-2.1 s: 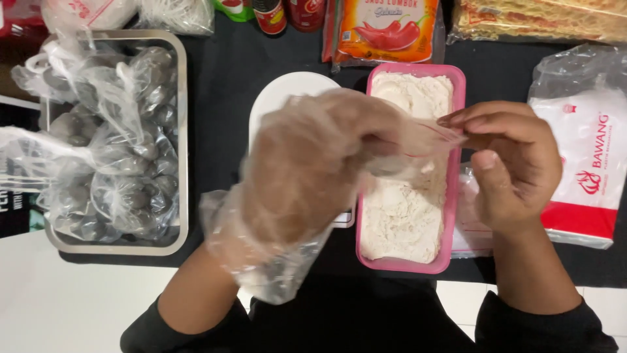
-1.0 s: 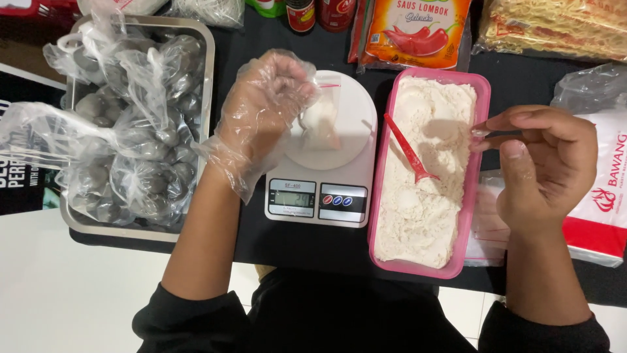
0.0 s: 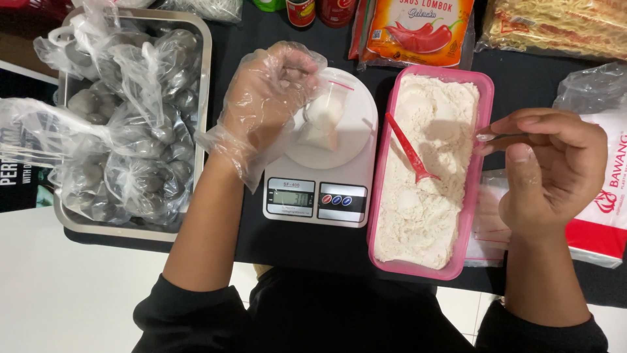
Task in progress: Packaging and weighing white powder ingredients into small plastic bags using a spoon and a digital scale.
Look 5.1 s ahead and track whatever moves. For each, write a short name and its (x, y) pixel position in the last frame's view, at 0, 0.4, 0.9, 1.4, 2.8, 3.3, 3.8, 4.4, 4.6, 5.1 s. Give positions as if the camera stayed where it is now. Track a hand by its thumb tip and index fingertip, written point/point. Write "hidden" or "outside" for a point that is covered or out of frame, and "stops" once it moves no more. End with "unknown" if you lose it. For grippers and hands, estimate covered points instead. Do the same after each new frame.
small zip bag of white powder: (324, 114) (322, 119) (356, 162) (368, 180) (379, 183) (303, 66) (266, 22) (265, 30) (268, 39) (270, 46)
left hand: (316, 82)/(313, 74) (313, 91)/(309, 87) (314, 168)/(340, 168) (379, 183)/(372, 166) (372, 181)/(387, 177) (289, 38)/(286, 39) outside (257, 35)/(237, 22) (242, 28)/(252, 23) (237, 8)/(237, 9)
right hand: (521, 144)/(533, 128) (510, 141)/(514, 131) (387, 180)/(396, 143) (409, 186)/(400, 174) (426, 183)/(419, 188) (506, 138)/(495, 121) (498, 131)/(493, 114) (490, 138)/(487, 120) (488, 137)/(484, 119) (484, 137)/(476, 126)

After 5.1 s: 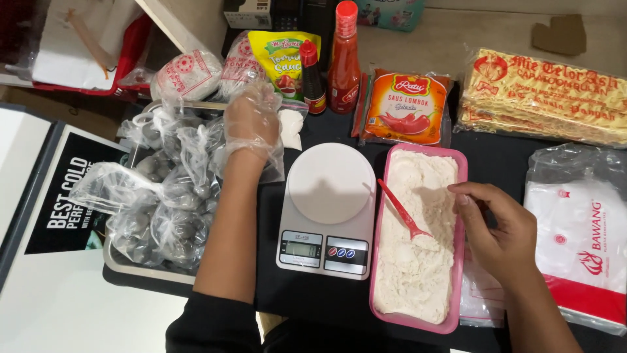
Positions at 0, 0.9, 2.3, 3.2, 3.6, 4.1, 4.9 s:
empty clear zip bag: hidden (484, 270) (480, 184) (511, 257) (511, 260) (517, 300) (444, 207)
spare clear zip bags: hidden (482, 265) (491, 175) (510, 241) (503, 252) (509, 226) (509, 226)
left hand: (268, 101)/(268, 101) (356, 175)/(366, 168) (368, 182)/(370, 175) (382, 190)/(386, 178) (374, 186)/(381, 175) (375, 187)/(383, 177) (422, 251)/(421, 196)
right hand: (462, 199)/(454, 190) (481, 200)/(473, 189) (527, 171)/(521, 169) (525, 255)/(519, 207) (545, 257)/(527, 222) (531, 281)/(536, 218) (472, 195)/(472, 155)

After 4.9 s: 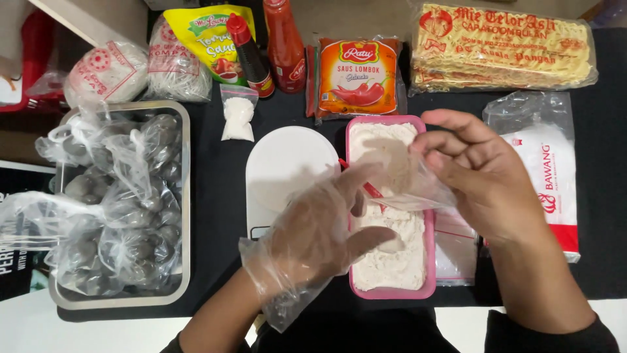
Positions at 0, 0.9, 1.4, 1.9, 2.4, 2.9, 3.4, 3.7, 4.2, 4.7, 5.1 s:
empty clear zip bag: (407, 178) (377, 197) (393, 193) (394, 197) (399, 197) (404, 211) stops
left hand: (390, 230)/(383, 170) (379, 201)/(369, 204) (382, 203)/(384, 202) (382, 204)/(378, 195) (364, 216)/(398, 219) (385, 216)/(404, 217) (383, 230)/(395, 218) (382, 237)/(391, 223) (383, 221)/(395, 218) (389, 226)/(394, 215) (382, 229)/(390, 206)
right hand: (432, 161)/(427, 119) (369, 230)/(378, 180) (377, 229)/(397, 170) (374, 245)/(385, 180) (390, 252)/(391, 175) (401, 258)/(379, 185) (411, 249)/(378, 183) (397, 243)/(378, 189) (395, 240)/(382, 186) (385, 240)/(377, 189) (389, 233)/(383, 187)

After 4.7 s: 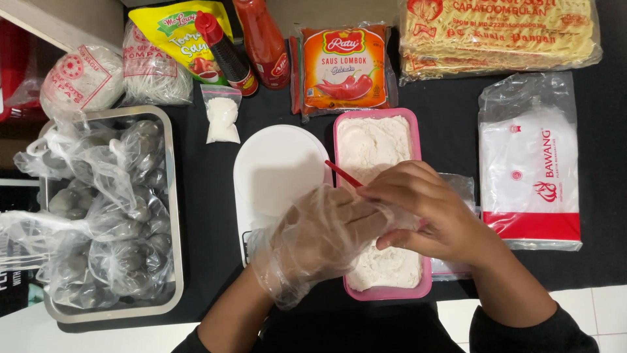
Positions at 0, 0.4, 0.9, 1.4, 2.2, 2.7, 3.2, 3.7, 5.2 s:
empty clear zip bag: (394, 214) (398, 213) (407, 204) (397, 209) (410, 202) (413, 213) (416, 216) (407, 201) (395, 215)
left hand: (381, 229)/(386, 217) (375, 229)/(383, 205) (371, 212)/(386, 206) (373, 219)/(384, 208) (379, 219)/(383, 206) (383, 221)/(393, 214) (387, 233)/(398, 218) (377, 212)/(388, 204) (371, 233)/(392, 215)
right hand: (375, 246)/(365, 193) (380, 238)/(371, 190) (396, 224)/(384, 175) (387, 235)/(375, 180) (457, 194)/(463, 189) (457, 206)/(465, 198) (458, 204)/(465, 192) (461, 212)/(462, 203) (382, 247)/(370, 189)

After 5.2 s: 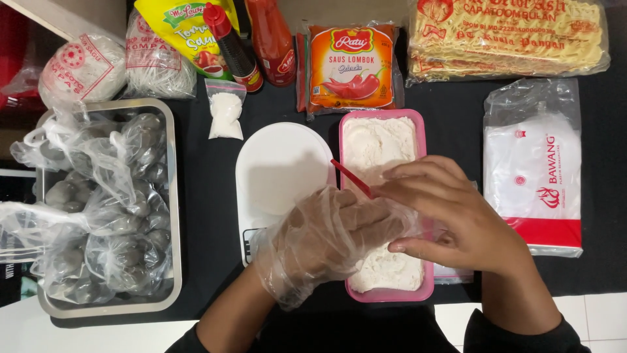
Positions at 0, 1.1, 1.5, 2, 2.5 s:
empty clear zip bag: (402, 218) (392, 230) (392, 227) (407, 211) (403, 209)
left hand: (376, 235)/(398, 218) (391, 233)/(391, 212) (378, 226)/(383, 213) (367, 226)/(397, 212) (371, 224)/(393, 213)
right hand: (388, 250)/(377, 191) (387, 248)/(366, 209) (390, 246)/(371, 205) (398, 234)/(386, 187) (392, 233)/(383, 189)

